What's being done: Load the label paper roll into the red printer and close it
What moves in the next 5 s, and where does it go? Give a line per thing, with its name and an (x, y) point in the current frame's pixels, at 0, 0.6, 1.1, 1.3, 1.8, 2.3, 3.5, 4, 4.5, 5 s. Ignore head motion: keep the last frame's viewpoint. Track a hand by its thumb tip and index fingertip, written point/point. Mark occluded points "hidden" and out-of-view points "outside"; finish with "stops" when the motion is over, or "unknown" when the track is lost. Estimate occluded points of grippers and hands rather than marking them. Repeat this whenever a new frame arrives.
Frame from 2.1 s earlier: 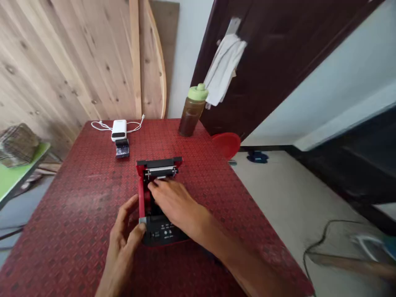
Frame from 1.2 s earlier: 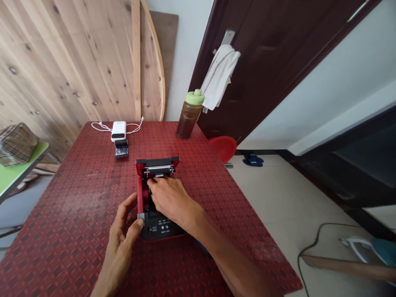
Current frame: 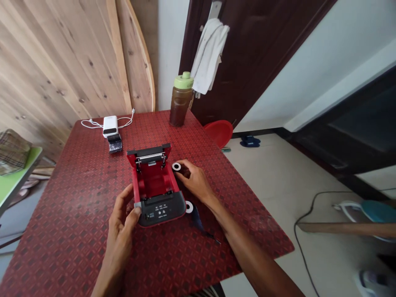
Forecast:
black label roll with white core: (189, 209) (190, 206) (200, 211) (209, 203) (153, 183) (153, 184) (152, 188) (152, 186) stops
right hand: (174, 173)/(173, 168) (189, 215)/(183, 199) (199, 215)/(194, 206) (209, 205)/(195, 196) (162, 182)/(152, 182) (159, 181)/(151, 185) (157, 195)/(154, 206) (162, 193)/(154, 204) (164, 193)/(159, 203) (157, 187)/(155, 197)

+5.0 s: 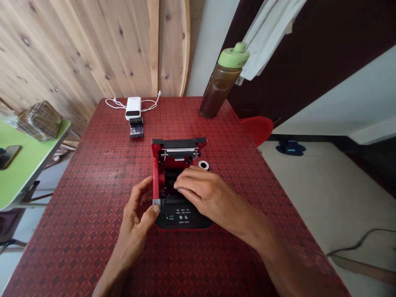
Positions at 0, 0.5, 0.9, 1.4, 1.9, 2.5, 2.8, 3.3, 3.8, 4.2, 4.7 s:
black label roll with white core: (173, 179) (176, 186) (176, 186) (176, 186) (176, 186) (176, 186) (176, 186) (176, 186) (172, 180) (180, 182) (224, 209)
left hand: (158, 198)/(155, 178) (154, 155)/(153, 139) (159, 176)/(150, 165) (160, 188)/(155, 168) (153, 199)/(152, 179) (157, 196)/(152, 177) (154, 198)/(152, 178) (151, 194)/(154, 180) (155, 198)/(155, 180) stops
right hand: (178, 185)/(175, 195) (189, 200)/(178, 206) (197, 208)/(183, 207) (195, 206)/(183, 206) (215, 222)/(217, 202) (205, 226)/(212, 207) (208, 228)/(212, 207) (194, 184)/(179, 183) (175, 180)/(167, 180) (187, 182)/(179, 180) (227, 217)/(216, 206)

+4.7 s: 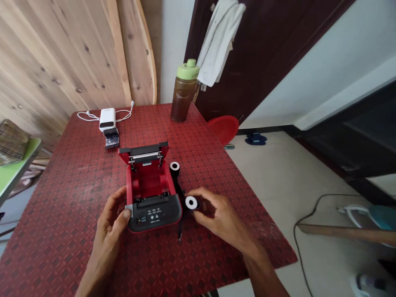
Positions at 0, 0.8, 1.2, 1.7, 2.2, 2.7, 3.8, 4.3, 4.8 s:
black label roll with white core: (174, 169) (176, 168) (203, 160) (149, 187) stops
black label roll with white core: (192, 204) (185, 208) stops
left hand: (129, 202)/(129, 188) (130, 203)/(130, 187) (129, 205)/(130, 188) (129, 206)/(130, 189) (128, 207)/(131, 189) (129, 205)/(131, 188) (124, 160)/(124, 169) (134, 194)/(130, 175) (130, 195)/(128, 179)
right hand: (197, 210)/(187, 202) (176, 175)/(173, 165) (198, 166)/(196, 160) (164, 189)/(154, 189) (156, 185)/(151, 186) (157, 192)/(141, 195) (161, 203)/(148, 204) (161, 204)/(152, 205) (164, 208)/(154, 200)

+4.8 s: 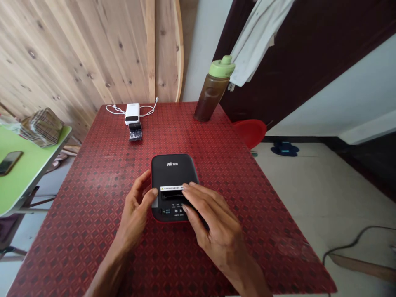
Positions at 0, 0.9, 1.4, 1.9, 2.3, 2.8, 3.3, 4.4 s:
black label roll with white core: (172, 179) (172, 179) (172, 179) (169, 176) (169, 176) (225, 159) (198, 165) (197, 166)
black label roll with white core: (209, 207) (209, 207) (209, 207) (209, 207) (209, 207) (209, 207) (209, 207) (234, 199)
left hand: (156, 186)/(152, 170) (154, 194)/(151, 177) stops
right hand: (190, 203)/(182, 194) (209, 200)/(203, 189) (209, 197)/(205, 185) (171, 176)/(166, 178) (171, 177)/(165, 176) (216, 166)/(217, 152) (196, 169)/(194, 163) (227, 203)/(214, 187)

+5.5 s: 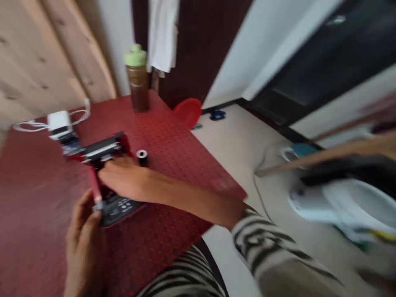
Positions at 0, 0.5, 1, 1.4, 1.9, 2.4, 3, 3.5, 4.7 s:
red and black label printer: (111, 181) (113, 179) (115, 177) (122, 181) (117, 181) (115, 183) (116, 185) (118, 186) (123, 186)

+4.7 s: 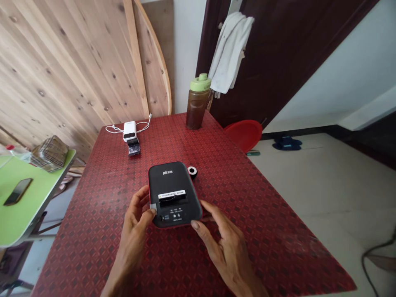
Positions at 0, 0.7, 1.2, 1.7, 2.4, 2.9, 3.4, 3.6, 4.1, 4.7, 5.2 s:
black label roll with white core: (192, 173) (192, 173) (192, 173) (192, 173) (192, 173) (192, 173) (192, 173) (192, 173) (195, 172) (209, 161) (169, 188)
black label roll with white core: hidden (170, 192) (165, 187) (165, 186) (202, 199) (203, 199) (202, 197) (202, 197) (202, 197) (202, 197) hidden
right hand: (197, 217)/(196, 202) (197, 218)/(196, 203) (171, 186)/(166, 190) (171, 187)/(164, 187) (203, 205)/(197, 197) (212, 209)/(197, 194) (216, 201)/(201, 190) (206, 181)/(198, 170) (197, 178)/(193, 171) (205, 167)/(207, 161) (183, 189)/(175, 193)

